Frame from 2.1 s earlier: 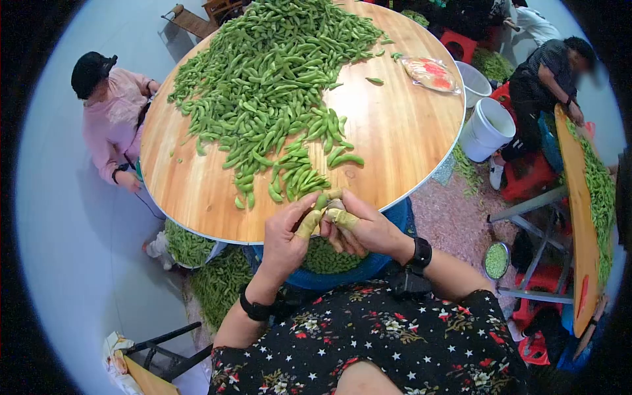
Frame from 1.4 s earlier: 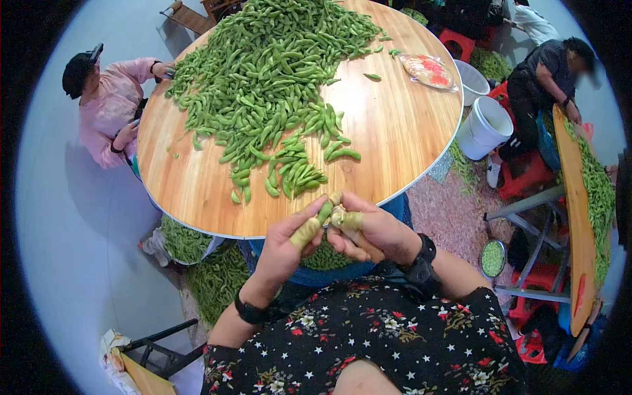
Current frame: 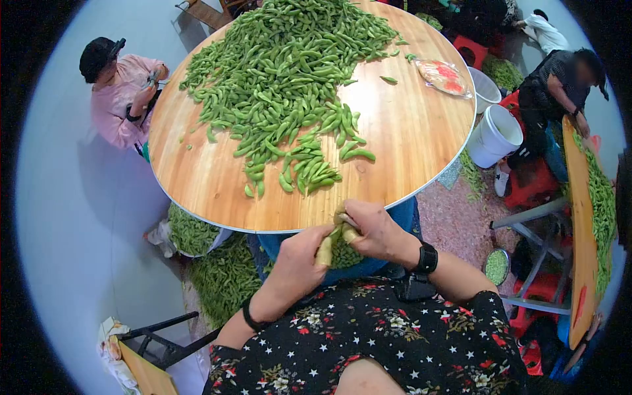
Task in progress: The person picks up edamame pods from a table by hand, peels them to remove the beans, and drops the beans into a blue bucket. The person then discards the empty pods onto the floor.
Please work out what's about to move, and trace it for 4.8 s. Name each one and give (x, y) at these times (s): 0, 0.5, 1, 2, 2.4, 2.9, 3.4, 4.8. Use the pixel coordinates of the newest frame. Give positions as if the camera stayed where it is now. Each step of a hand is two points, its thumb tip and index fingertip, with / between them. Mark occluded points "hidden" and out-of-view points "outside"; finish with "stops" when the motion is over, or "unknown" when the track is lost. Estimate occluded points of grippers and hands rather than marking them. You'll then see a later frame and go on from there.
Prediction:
small knife with wooden handle: hidden hidden (338, 199) (352, 207) (359, 233) (347, 219) (357, 215) (333, 185)
green edamame pod: (285, 184) (301, 187) (317, 191) (339, 197) (337, 212) (334, 213) (342, 216) (315, 229)
left hand: (328, 244)/(332, 228) (275, 191)/(280, 183) (313, 203)/(313, 186) (326, 206)/(335, 184) (328, 219)/(338, 207) (332, 226)/(335, 223) (340, 233)/(338, 225) (304, 240)/(309, 228)
right hand: (344, 229)/(346, 220) (341, 234)/(334, 233) (334, 198)/(324, 193) (348, 208)/(339, 205) (347, 213)/(332, 215) (345, 222)/(347, 226) (345, 222)/(347, 222) (337, 192)/(330, 183)

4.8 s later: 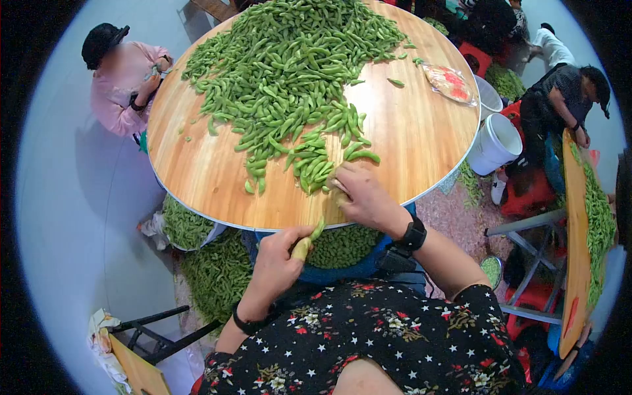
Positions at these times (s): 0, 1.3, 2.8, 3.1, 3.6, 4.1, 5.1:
small knife with wooden handle: (338, 186) hidden (345, 203) (347, 206) (361, 240) (350, 227) (357, 219)
curved green edamame pod: (364, 154) (362, 154) (329, 196) (333, 196) (341, 219) (339, 216) (344, 226)
small bunch of edamame pods: (313, 168) (308, 120) hidden hidden hidden hidden hidden
left hand: (305, 241)/(311, 228) (291, 155)/(304, 135) (319, 215)/(323, 182) (322, 217)/(329, 181) (329, 233)/(335, 209) (331, 227)/(331, 215) (334, 241)/(339, 225)
right hand: (341, 193)/(334, 184) (374, 163)/(379, 155) (343, 205)/(346, 218) (346, 208)/(345, 217) (348, 220)/(338, 220) (349, 234)/(350, 232) (349, 234)/(347, 218)

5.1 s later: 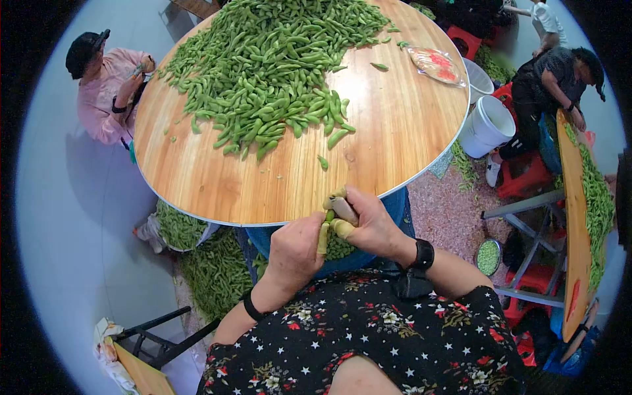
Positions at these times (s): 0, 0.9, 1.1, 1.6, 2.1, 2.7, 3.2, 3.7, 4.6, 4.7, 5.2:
small knife with wooden handle: (343, 208) (340, 218) (346, 220) (344, 225) (357, 215) (342, 197) (347, 210) (360, 197) (367, 188) (367, 188) (371, 183)
curved green edamame pod: (329, 216) (323, 224) (324, 225) (331, 227) (339, 228) (302, 207) (319, 217) (321, 221) hidden hidden hidden
left hand: (320, 233)/(323, 215) (321, 235)/(321, 227) (321, 240)/(322, 233) (322, 244)/(324, 236) (331, 249)/(330, 236) (308, 211)/(306, 191) (312, 224)/(314, 213) (328, 229)/(325, 217) (269, 264)/(259, 254) (276, 246)/(266, 235) (332, 153)/(337, 143)
right hand: (336, 224)/(332, 208) (334, 227)/(333, 216) (334, 234)/(350, 230) (334, 239)/(348, 226) (344, 235)/(367, 229) (324, 212)/(329, 207) (333, 221)/(327, 203) (340, 211)/(340, 214) (334, 242)/(334, 240) (331, 235)/(332, 236) (369, 186)/(353, 183)

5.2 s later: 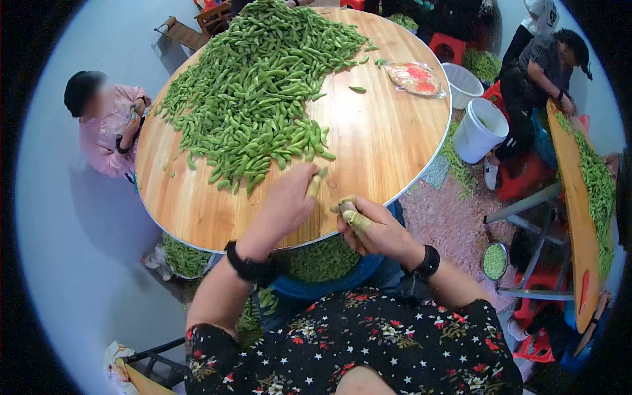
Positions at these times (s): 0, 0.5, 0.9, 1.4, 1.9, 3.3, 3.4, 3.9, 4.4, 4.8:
small knife with wooden handle: (349, 208) (327, 218) (329, 235) (334, 247) (317, 228) (328, 218) (325, 222) (329, 228) (328, 224) (327, 221)
green edamame pod: (323, 173) (312, 207) (311, 215) (310, 224) (310, 224) (317, 227) (315, 229) (312, 240) (309, 250) (307, 257)
left hand: (311, 183)/(315, 173) (303, 223)/(307, 198) (308, 242)/(316, 211) (305, 240)/(301, 218) (307, 235)/(300, 221) (310, 241)/(308, 229) (307, 237)/(304, 229) (307, 243)/(305, 234) (313, 261)/(313, 247) (298, 266)/(301, 254)
right hand: (346, 212)/(333, 209) (322, 220)/(310, 217) (325, 235)/(317, 233) (319, 224)/(309, 229) (313, 230)/(313, 236) (313, 229)/(313, 215) (310, 232)/(309, 217) (316, 242)/(322, 233) (322, 260)/(324, 251) (325, 258)/(320, 249)

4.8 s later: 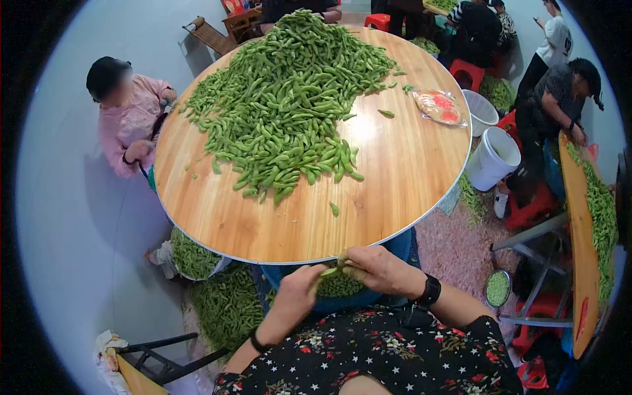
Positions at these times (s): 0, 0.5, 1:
small knife with wooden handle: (356, 239) (355, 235) (376, 217)
left hand: (320, 279)/(324, 268) (321, 185)/(323, 178) (339, 181)/(338, 170)
right hand: (349, 274)/(345, 265) (350, 240)/(341, 237) (372, 218)/(360, 204)

